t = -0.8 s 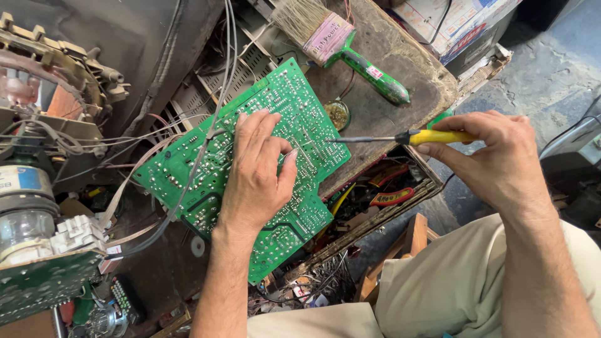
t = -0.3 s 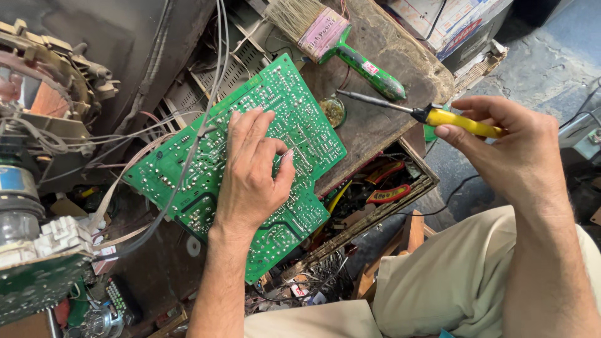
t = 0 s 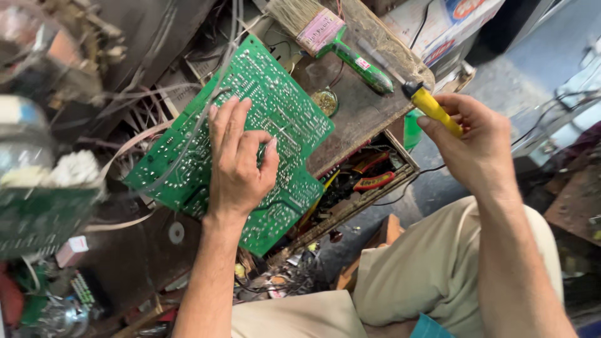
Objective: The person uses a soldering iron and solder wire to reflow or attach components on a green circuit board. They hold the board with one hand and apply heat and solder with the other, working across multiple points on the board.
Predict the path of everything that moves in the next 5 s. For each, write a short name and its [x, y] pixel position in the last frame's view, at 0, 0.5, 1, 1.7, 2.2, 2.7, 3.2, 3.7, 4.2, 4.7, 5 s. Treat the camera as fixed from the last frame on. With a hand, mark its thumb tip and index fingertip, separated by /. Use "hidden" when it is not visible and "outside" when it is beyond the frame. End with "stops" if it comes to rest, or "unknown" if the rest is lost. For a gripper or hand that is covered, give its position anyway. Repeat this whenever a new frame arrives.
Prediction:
yellow-handled soldering iron: [421, 97] [452, 76] outside [534, 86] [406, 133] [428, 123] [352, 93] [388, 111] [405, 133] [377, 129] [377, 122]
large green circuit board: [240, 146] [240, 146] [240, 146] [240, 146] [240, 146] [240, 146] [210, 149] [218, 127] [288, 144] [248, 171] [245, 160]
small coil of solder wire: [267, 146] [215, 219] [181, 268] [191, 262] [182, 261] [173, 261] [173, 243] [172, 217] [174, 201] [165, 224] [156, 223]
left hand: [272, 142]/[265, 138] [270, 183]/[266, 179] [185, 262]/[180, 260] [196, 264]/[196, 264] [190, 254]/[188, 256] [178, 260]/[175, 262] [211, 222]/[208, 208] [187, 213]/[188, 204] [192, 184]/[203, 181] [185, 218]/[186, 210] [155, 231]/[143, 223]
right hand: [424, 121]/[434, 100] [445, 107]/[445, 97] outside [477, 115]/[476, 109] [380, 143]/[373, 151] [386, 144]/[385, 137] [325, 121]/[322, 117] [355, 139]/[349, 133] [375, 148]/[371, 137] [347, 149]/[348, 159] [346, 141]/[351, 152]

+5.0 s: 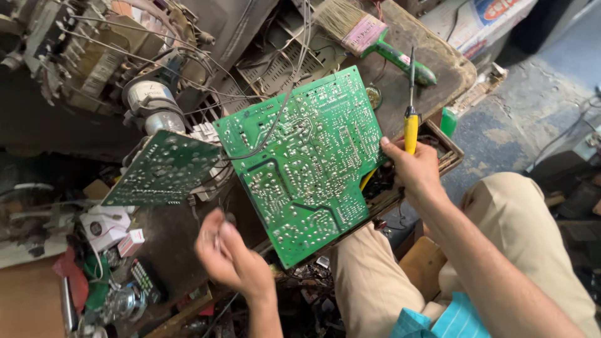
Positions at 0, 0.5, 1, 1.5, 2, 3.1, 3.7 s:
yellow-handled soldering iron: [411, 121] [404, 115] [424, 117] [412, 185] [371, 190] [391, 143] [407, 168]
large green circuit board: [302, 161] [292, 171] [346, 106] [365, 103] [365, 112] [365, 106] [392, 98]
small coil of solder wire: [225, 223] [279, 177] [332, 131] [330, 137] [331, 132] [335, 125] [335, 111]
left hand: [225, 230]/[214, 224] [330, 155]/[328, 147] [335, 135]/[333, 122] [332, 144]/[329, 134] [333, 140]/[330, 130] [331, 129]/[330, 120] [331, 114]/[327, 108]
right hand: [383, 141]/[387, 151] [377, 137]/[383, 146] [400, 135]/[402, 136] [405, 201]/[410, 187] [354, 203]/[367, 196] [373, 163]/[392, 153] [396, 183]/[409, 170]

